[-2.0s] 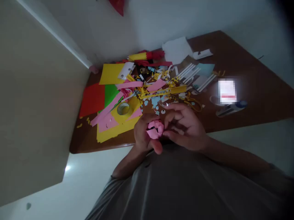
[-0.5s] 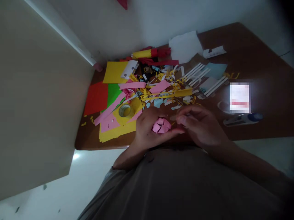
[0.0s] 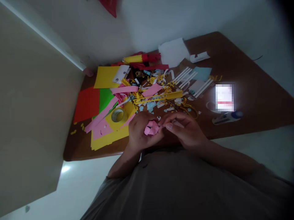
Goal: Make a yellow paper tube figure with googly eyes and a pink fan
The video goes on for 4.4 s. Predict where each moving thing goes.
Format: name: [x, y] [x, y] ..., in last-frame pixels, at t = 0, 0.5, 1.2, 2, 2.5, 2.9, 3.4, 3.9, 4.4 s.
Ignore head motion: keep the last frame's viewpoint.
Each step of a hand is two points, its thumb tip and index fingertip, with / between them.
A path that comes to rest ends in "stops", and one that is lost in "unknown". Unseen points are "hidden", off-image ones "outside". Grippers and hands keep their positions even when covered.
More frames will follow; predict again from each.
pink paper tube: [151, 128] [153, 126] [153, 128] [154, 130] [152, 131] [156, 127] [150, 121] [153, 124] [154, 125]
folded pink paper cap: [152, 128] [154, 125] [153, 130] [155, 131] [153, 133] [156, 129] [165, 118] [169, 122] [171, 124]
left hand: [162, 126]/[158, 121] [162, 123]/[158, 120] [165, 126]/[156, 124] [162, 125]/[156, 124] [163, 128]/[158, 125] [168, 135]/[155, 112] [146, 125]/[147, 116] [148, 126]/[150, 119] [149, 129]/[152, 121]
right hand: [164, 126]/[165, 126] [172, 126]/[172, 126] [155, 132]/[160, 130] [152, 133]/[161, 131] [155, 132]/[164, 127] [162, 121]/[160, 120] [168, 128]/[168, 110] [168, 128]/[166, 115] [169, 126]/[169, 117]

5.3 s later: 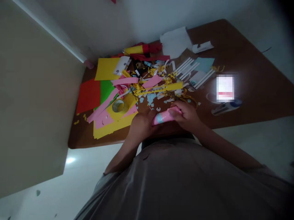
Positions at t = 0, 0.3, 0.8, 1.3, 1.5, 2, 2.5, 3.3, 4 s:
pink paper tube: [160, 119] [165, 119] [165, 121] [156, 118] [152, 117] [151, 112] [148, 122] [150, 125] [153, 129]
folded pink paper cap: [175, 112] [172, 112] [168, 101] [165, 92] [153, 80] stops
taped pink and blue paper strip: hidden hidden hidden [154, 119] [151, 118] [150, 113] [149, 111] [149, 110] [153, 112]
left hand: [158, 124]/[157, 115] [165, 125]/[162, 114] [165, 127]/[166, 118] [162, 123]/[160, 117] [163, 122]/[160, 115] [154, 116]/[149, 109] [160, 118]/[160, 113] [161, 118]/[158, 111] [158, 114]/[158, 119]

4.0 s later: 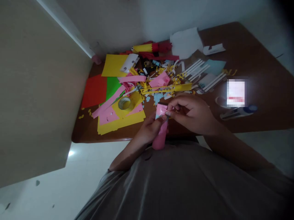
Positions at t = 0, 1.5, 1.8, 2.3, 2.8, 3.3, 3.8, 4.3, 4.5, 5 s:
taped pink and blue paper strip: [162, 111] [163, 111] [165, 110] [165, 108] [168, 106] [170, 106] [172, 107] [176, 107] [178, 106] [182, 104]
left hand: [167, 114]/[165, 119] [171, 117]/[168, 112] [171, 117]/[171, 118] [173, 125]/[169, 121] [162, 116]/[164, 115] [160, 111]/[165, 115] [155, 115]/[164, 121] [154, 113]/[165, 120] [150, 114]/[161, 121] [163, 119]/[164, 119]
right hand: [168, 112]/[170, 114] [170, 112]/[169, 115] [172, 115]/[169, 116] [171, 114]/[168, 113] [172, 113]/[171, 112] [176, 109]/[178, 110] [180, 110]/[183, 110] [188, 108]/[190, 108] [190, 107]/[193, 107] [196, 102]/[201, 108]

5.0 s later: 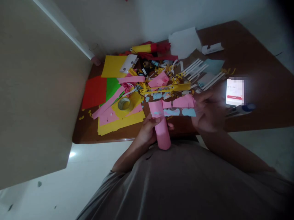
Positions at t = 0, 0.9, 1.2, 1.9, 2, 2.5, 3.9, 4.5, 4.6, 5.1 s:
pink paper tube: [160, 126] [156, 125] [153, 127] [151, 127] [152, 127] [151, 125] [151, 122] [154, 119] [156, 119] [164, 123]
taped pink and blue paper strip: [181, 104] [182, 102] [181, 102] [186, 88] [182, 92] [171, 61] hidden [174, 70] stops
left hand: [162, 119]/[164, 119] [152, 115]/[160, 117] [146, 117]/[154, 122] [147, 118]/[156, 113] [148, 118]/[155, 115] [153, 117]/[153, 113] [153, 128]/[152, 125] [149, 104]/[159, 112] [150, 103]/[162, 112] [160, 110]/[162, 109]
right hand: [194, 101]/[199, 107] [200, 102]/[205, 103] [201, 100]/[206, 102] [206, 84]/[211, 89] [191, 87]/[197, 89] [185, 64]/[177, 62] unknown

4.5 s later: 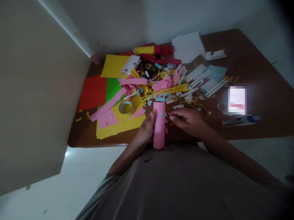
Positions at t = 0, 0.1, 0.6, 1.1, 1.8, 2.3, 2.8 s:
pink paper tube: [159, 125] [161, 126] [169, 130] [172, 131] [173, 132] [170, 129] [168, 130]
left hand: [156, 111]/[164, 118] [156, 109]/[166, 118] [166, 117]/[167, 115] [169, 114]/[172, 120] [176, 118]/[175, 120] [169, 113]/[171, 118] [169, 119]/[169, 121]
right hand: [170, 118]/[167, 119] [170, 119]/[168, 120] [172, 123]/[172, 118] [178, 120]/[174, 120] [177, 120]/[178, 123] [181, 117]/[181, 120] [176, 109]/[169, 103]

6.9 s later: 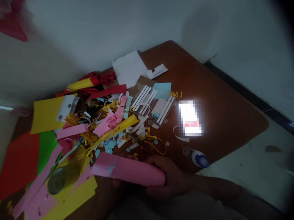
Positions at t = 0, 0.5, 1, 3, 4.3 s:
pink paper tube: [130, 170] [130, 170] [129, 167] [117, 195] [122, 157]
roll of clear tape: [60, 180] [60, 180] [60, 180] [60, 180] [29, 205]
right hand: [148, 203]/[143, 170] [147, 201]/[143, 169] [143, 193]/[142, 165] [132, 218]/[131, 192] [127, 178]/[135, 165]

